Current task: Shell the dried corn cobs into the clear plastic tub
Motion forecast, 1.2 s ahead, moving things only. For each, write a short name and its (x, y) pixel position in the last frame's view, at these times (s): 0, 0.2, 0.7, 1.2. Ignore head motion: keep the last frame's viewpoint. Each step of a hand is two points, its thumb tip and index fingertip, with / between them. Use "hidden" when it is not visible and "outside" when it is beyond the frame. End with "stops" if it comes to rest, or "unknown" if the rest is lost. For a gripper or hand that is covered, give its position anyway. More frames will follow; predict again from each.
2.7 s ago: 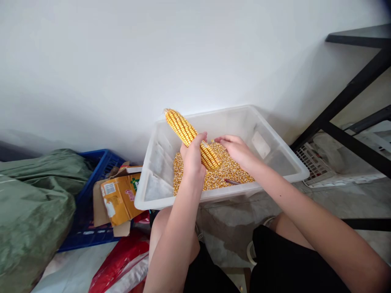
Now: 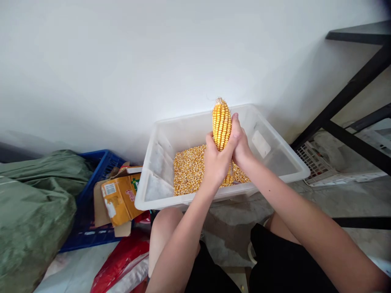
dried yellow corn cob: (222, 140) (220, 141) (220, 142) (211, 142)
left hand: (236, 137)/(226, 135) (237, 141)/(223, 136) (232, 134)/(222, 134) (201, 125)/(212, 128)
right hand: (225, 117)/(213, 129) (231, 117)/(217, 130) (227, 118)/(221, 133) (223, 124)/(216, 135)

